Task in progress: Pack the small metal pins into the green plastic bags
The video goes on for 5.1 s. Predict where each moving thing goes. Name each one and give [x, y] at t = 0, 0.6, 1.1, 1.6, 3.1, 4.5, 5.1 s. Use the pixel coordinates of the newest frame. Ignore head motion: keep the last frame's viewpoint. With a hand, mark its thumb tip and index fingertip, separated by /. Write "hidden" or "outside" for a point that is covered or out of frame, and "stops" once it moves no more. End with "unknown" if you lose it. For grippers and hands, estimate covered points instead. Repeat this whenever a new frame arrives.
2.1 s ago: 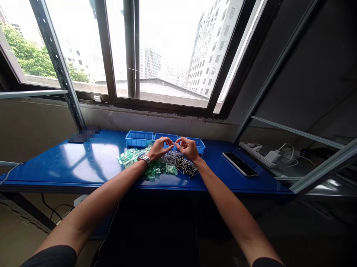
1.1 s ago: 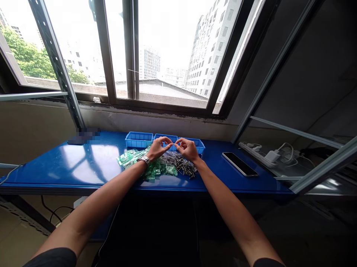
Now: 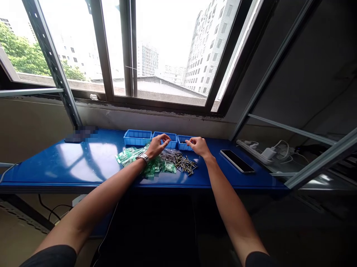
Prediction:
small metal pin: hidden hidden hidden [179, 148] [171, 142] stops
right hand: [185, 140]/[189, 146] [188, 158]/[191, 160] [188, 158]/[191, 161] [179, 148]/[180, 150] [171, 143]/[172, 143] [171, 144]/[172, 145] [172, 142]/[174, 143]

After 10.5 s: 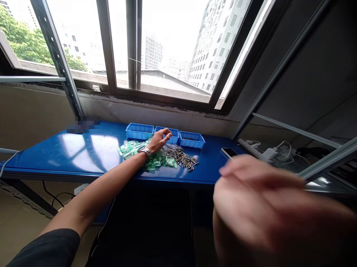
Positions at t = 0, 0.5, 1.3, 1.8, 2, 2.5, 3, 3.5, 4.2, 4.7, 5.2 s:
small metal pin: hidden hidden [184, 153] [173, 132] [173, 134] stops

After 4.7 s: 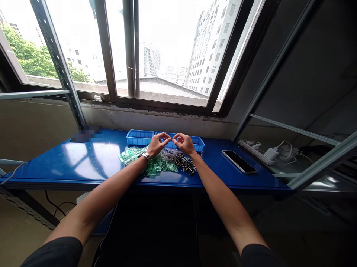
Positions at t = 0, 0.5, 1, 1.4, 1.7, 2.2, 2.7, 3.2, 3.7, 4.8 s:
small metal pin: [172, 139] [173, 140] [171, 141] [173, 140] [173, 140] [171, 140] [173, 140] [172, 140] [188, 137] hidden
right hand: [172, 140]/[173, 141] [172, 140]/[174, 141] [170, 143]/[172, 144] [173, 140]/[174, 141] [172, 140]/[173, 141] [170, 142]/[171, 144] [172, 139]/[174, 140] [171, 141]/[173, 143] [188, 136]/[190, 139] [193, 161]/[194, 161]

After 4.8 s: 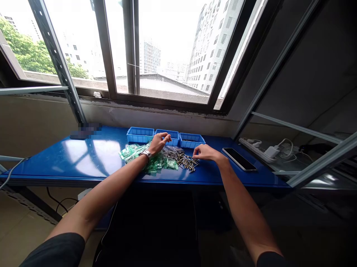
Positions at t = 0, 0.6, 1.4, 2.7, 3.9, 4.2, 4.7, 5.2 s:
small metal pin: [194, 157] [190, 151] [175, 137] stops
right hand: [193, 158]/[194, 158] [191, 152]/[194, 154] [175, 136]/[176, 137] stops

